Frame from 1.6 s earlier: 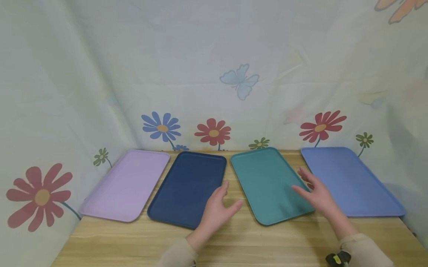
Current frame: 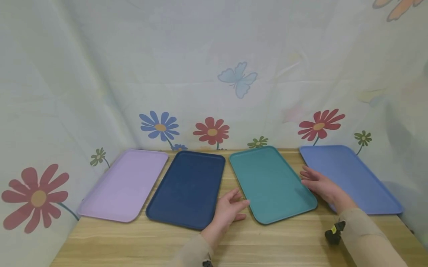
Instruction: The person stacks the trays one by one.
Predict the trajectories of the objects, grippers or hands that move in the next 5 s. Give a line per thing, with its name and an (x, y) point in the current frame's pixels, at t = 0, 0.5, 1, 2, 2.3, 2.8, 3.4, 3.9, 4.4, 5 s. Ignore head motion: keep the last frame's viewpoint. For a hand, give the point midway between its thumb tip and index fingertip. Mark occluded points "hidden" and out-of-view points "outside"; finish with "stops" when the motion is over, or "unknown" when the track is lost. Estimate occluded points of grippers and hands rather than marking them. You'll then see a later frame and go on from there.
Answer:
left hand: (239, 193) (239, 194) (241, 195) (235, 195) (233, 195) (231, 196) (230, 196) (229, 196) (229, 195) (226, 190)
right hand: (295, 173) (294, 176) (294, 179) (292, 184) (292, 186) (289, 187) (289, 187) (289, 188) (288, 187) (292, 182)

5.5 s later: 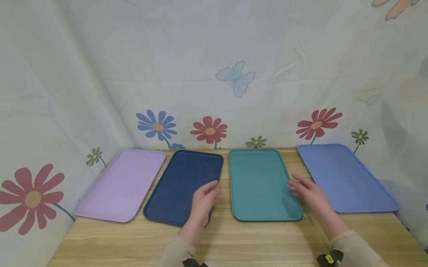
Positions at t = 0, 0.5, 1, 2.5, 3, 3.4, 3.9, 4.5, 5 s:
left hand: (214, 184) (202, 181) (194, 182) (160, 180) (154, 177) (152, 177) (155, 180) (157, 184) (157, 188)
right hand: (286, 176) (264, 179) (253, 183) (216, 194) (216, 193) (214, 195) (213, 197) (210, 200) (207, 203)

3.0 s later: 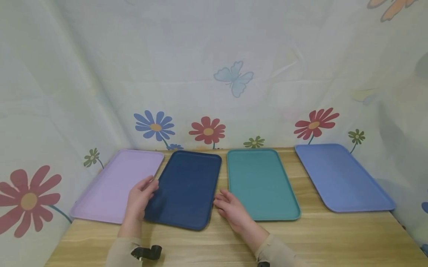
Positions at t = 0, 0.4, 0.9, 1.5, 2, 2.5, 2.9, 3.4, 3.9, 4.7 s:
left hand: (152, 178) (151, 178) (153, 180) (155, 185) (156, 189) (157, 196) (157, 200) (158, 200) (158, 198) (158, 194)
right hand: (214, 194) (213, 195) (212, 197) (208, 200) (206, 203) (204, 206) (205, 207) (205, 205) (206, 204) (206, 199)

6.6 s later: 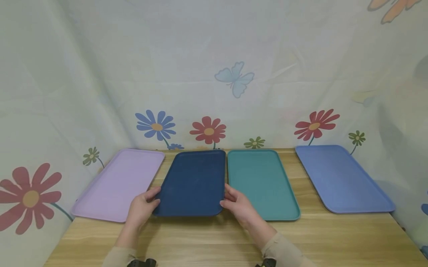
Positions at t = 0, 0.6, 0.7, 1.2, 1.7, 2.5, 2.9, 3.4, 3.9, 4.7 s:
navy blue tray: (193, 182) (197, 180) (198, 180) (204, 177) (214, 178) (231, 177) (239, 176) (248, 176) (255, 178) (260, 179)
left hand: (157, 192) (160, 192) (161, 191) (167, 190) (177, 190) (196, 188) (204, 189) (212, 188) (219, 188) (226, 190)
right hand: (218, 191) (223, 190) (224, 190) (233, 188) (243, 187) (261, 186) (269, 186) (278, 187) (283, 186) (286, 188)

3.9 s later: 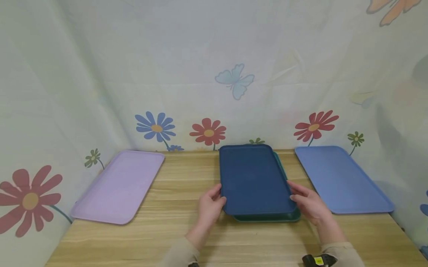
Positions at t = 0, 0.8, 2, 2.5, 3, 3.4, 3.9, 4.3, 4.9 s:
left hand: (219, 190) (226, 191) (228, 193) (227, 194) (228, 194) (228, 195) (227, 195) (226, 194) (213, 187)

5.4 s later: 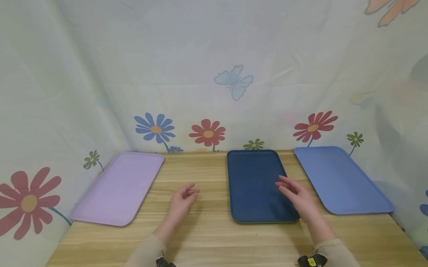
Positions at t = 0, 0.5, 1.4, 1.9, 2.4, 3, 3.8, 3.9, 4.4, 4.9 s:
lilac tray: (120, 187) (120, 187) (120, 187) (120, 187) (120, 187) (120, 187) (125, 187) (127, 187) (138, 187) (153, 186)
left hand: (193, 188) (176, 187) (145, 183) (137, 185) (141, 191) (140, 196) (148, 196) (150, 196) (163, 196) (178, 197)
right hand: (274, 180) (261, 182) (239, 186) (228, 189) (216, 192) (207, 191) (199, 188) (199, 187) (198, 185) (200, 184)

